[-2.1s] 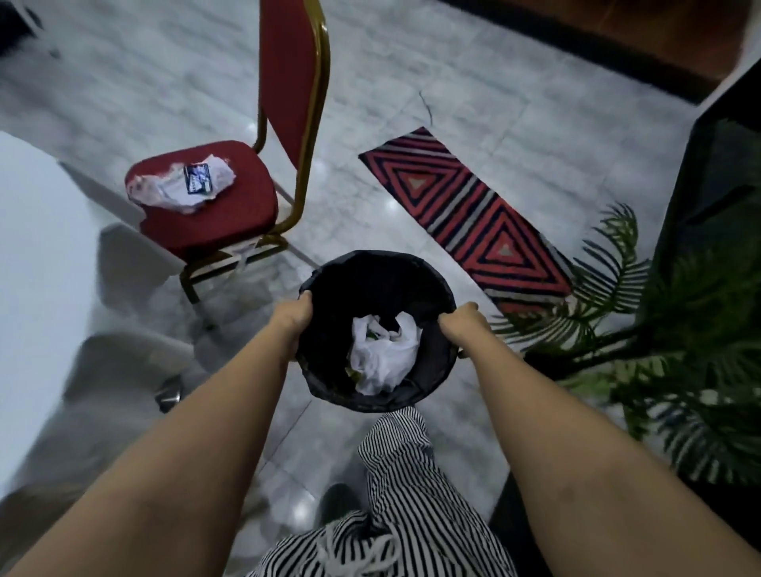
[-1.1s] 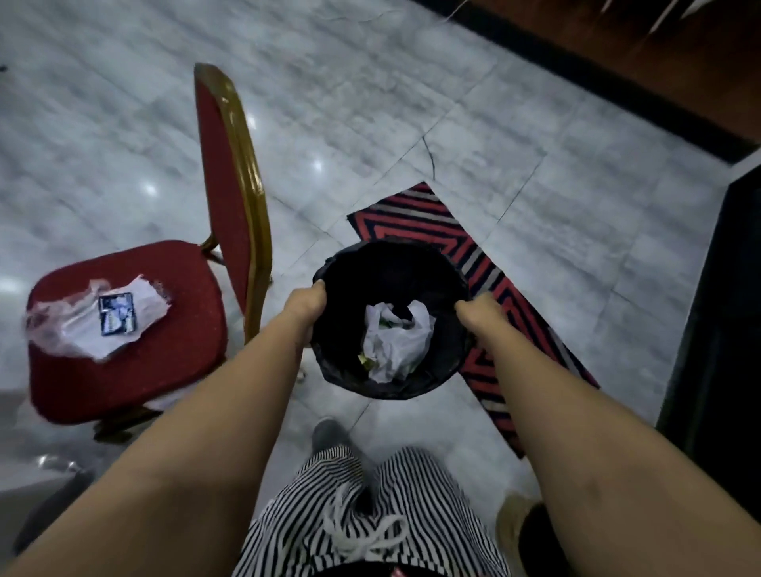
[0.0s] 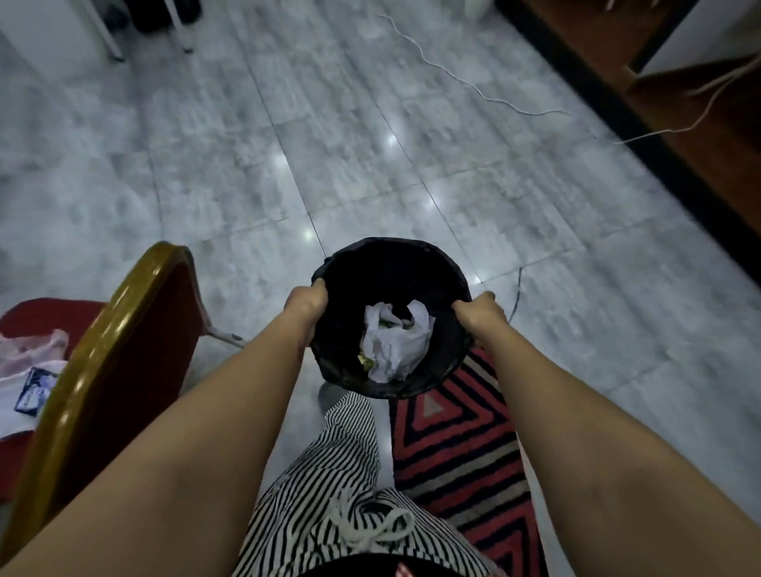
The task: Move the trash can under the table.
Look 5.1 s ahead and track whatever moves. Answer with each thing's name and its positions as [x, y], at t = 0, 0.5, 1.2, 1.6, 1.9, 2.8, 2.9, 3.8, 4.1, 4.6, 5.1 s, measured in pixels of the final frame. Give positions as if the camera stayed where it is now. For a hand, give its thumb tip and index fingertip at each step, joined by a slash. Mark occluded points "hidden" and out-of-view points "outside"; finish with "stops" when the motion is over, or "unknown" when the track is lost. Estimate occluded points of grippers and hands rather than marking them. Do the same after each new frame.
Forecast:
black trash can with liner: [390, 316] [342, 199] [223, 125] [140, 110] [70, 109] outside outside outside outside outside outside
left hand: [322, 274]/[323, 294] [272, 164]/[276, 189] [141, 107]/[159, 136] [47, 97]/[75, 125] outside/[7, 129] outside outside outside outside outside outside
right hand: [458, 300]/[483, 296] [394, 168]/[416, 167] [244, 69]/[258, 66] [149, 50]/[165, 48] [74, 46]/[90, 43] outside outside outside outside outside outside

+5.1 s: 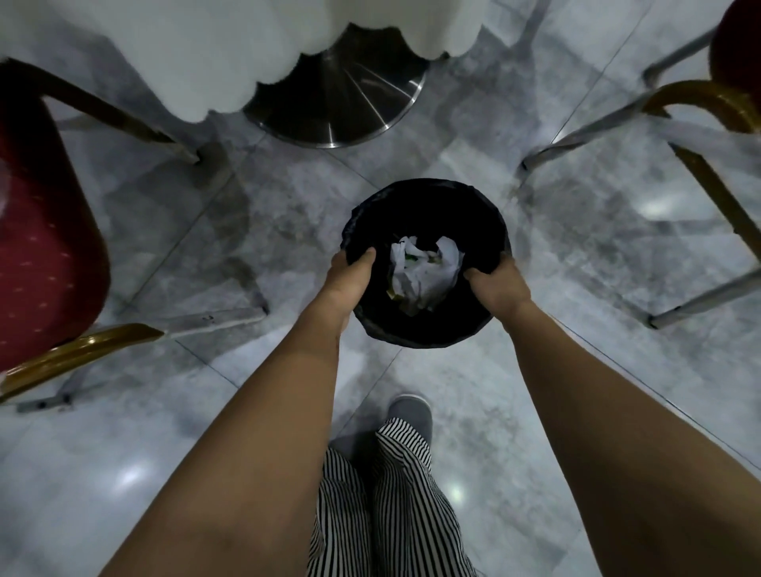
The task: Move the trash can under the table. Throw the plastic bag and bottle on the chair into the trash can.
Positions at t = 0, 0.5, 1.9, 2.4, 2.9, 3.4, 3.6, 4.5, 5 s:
bundle of plastic bag, bottle and wrappers: outside outside outside outside outside [0, 229] [103, 241] [430, 274] [426, 261]
left hand: [371, 246]/[358, 249] [228, 248]/[239, 261] outside outside outside outside outside/[15, 219] [425, 247]/[413, 261] [441, 245]/[421, 243]
right hand: [466, 269]/[482, 258] [352, 261]/[395, 234] outside outside outside outside outside/[30, 238] [440, 256]/[437, 277] [473, 264]/[488, 269]

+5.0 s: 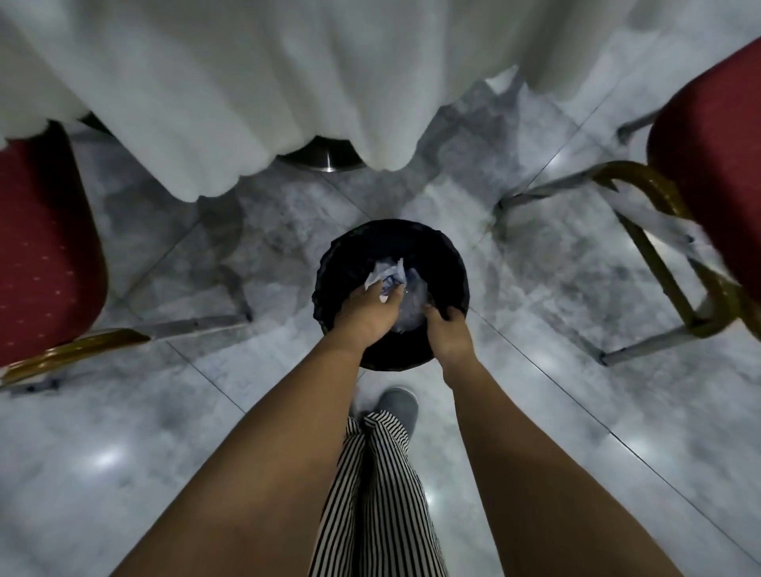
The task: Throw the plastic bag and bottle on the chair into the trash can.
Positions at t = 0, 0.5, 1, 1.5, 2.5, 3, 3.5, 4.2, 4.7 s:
green-capped bottle with crumpled yellow paper: hidden outside outside outside outside outside [666, 210] [400, 319] [400, 297]
left hand: [400, 286]/[388, 279] [504, 264]/[451, 220] outside/[722, 77] outside outside outside [681, 169]/[635, 197] [378, 308]/[390, 330] [376, 281]/[384, 289]
right hand: [428, 304]/[444, 307] [561, 309]/[595, 299] outside outside outside outside [711, 183]/[706, 197] [388, 313]/[411, 311] [398, 282]/[414, 274]

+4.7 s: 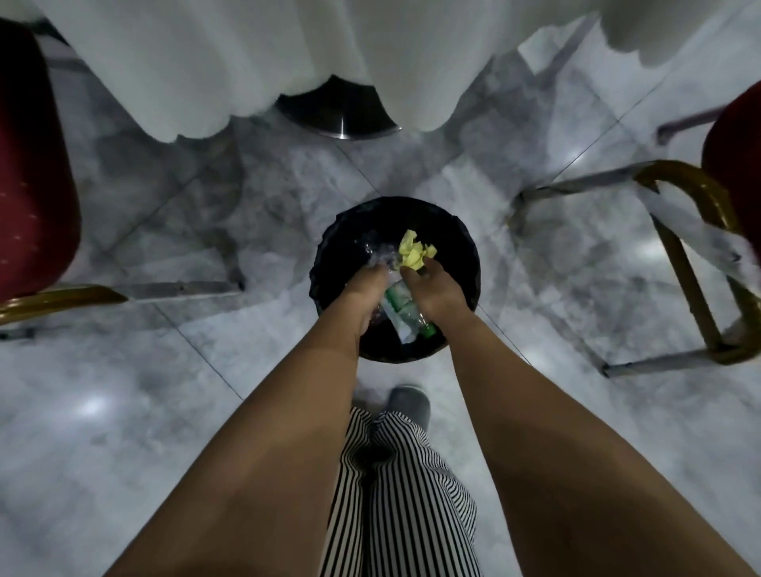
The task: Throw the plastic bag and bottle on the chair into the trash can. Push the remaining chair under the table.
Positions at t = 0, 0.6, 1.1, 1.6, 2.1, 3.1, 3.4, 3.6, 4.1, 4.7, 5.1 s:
left hand: [382, 266]/[389, 276] [315, 308]/[277, 273] unknown
right hand: [405, 270]/[423, 263] [394, 329]/[437, 263] unknown

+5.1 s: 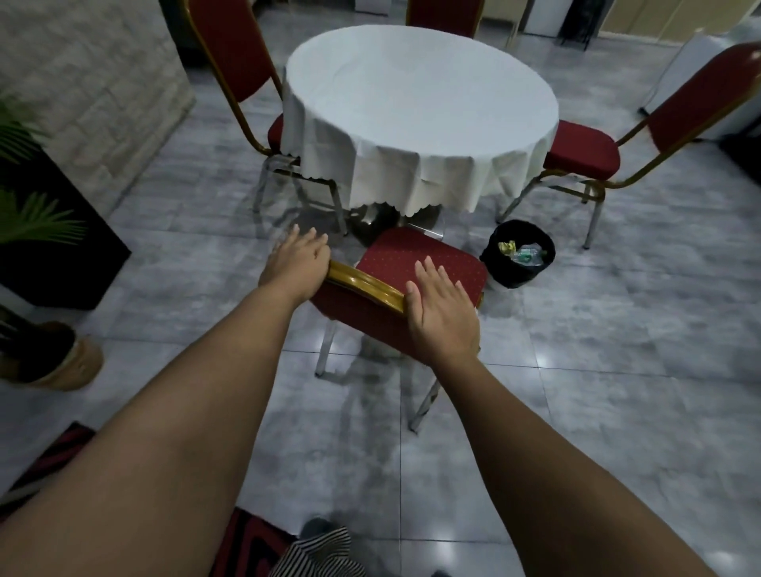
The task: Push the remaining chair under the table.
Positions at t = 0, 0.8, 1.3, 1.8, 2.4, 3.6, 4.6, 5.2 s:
red chair with gold frame: [398, 297] [424, 312] [426, 298] [429, 268] [421, 252] [416, 239] [356, 257] [356, 257]
left hand: [320, 243]/[321, 230] [417, 293]/[388, 274] [431, 267]/[412, 243] [435, 206]/[414, 189] [422, 177]/[402, 162] [420, 155]/[401, 144] [558, 191]/[539, 179] [658, 212]/[636, 202]
right hand: [411, 283]/[420, 260] [529, 304]/[525, 283] [530, 271]/[524, 251] [522, 207]/[514, 194] [502, 179]/[498, 170] [494, 158]/[495, 152] [601, 219]/[609, 215] [709, 242]/[721, 240]

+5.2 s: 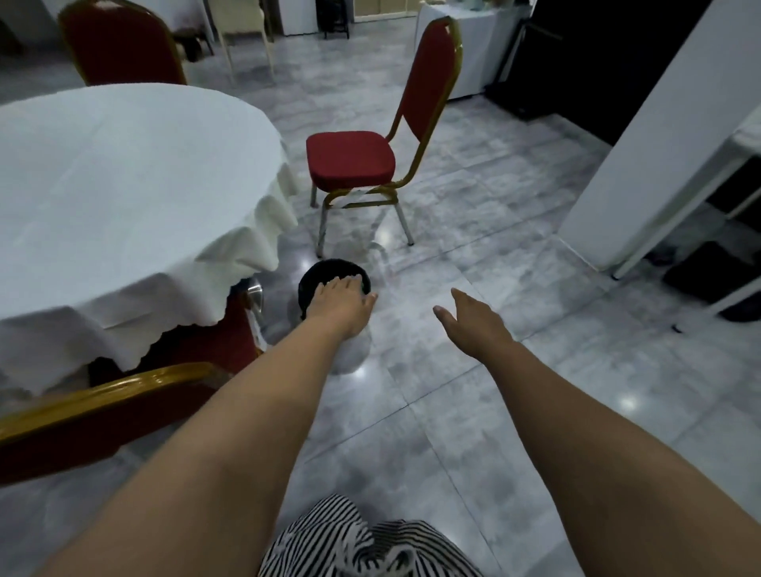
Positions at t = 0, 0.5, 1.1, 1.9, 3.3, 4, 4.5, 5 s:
left hand: [372, 292]/[355, 276] [420, 210]/[405, 203] [446, 131]/[433, 130] [466, 42]/[448, 43] [452, 26]/[434, 40] [443, 25]/[429, 42] stops
right hand: [437, 306]/[454, 287] [467, 222]/[480, 209] [484, 135]/[494, 128] [479, 35]/[480, 29] [443, 14]/[433, 18] [440, 13]/[435, 27] [440, 10]/[426, 26] [438, 13]/[423, 23]

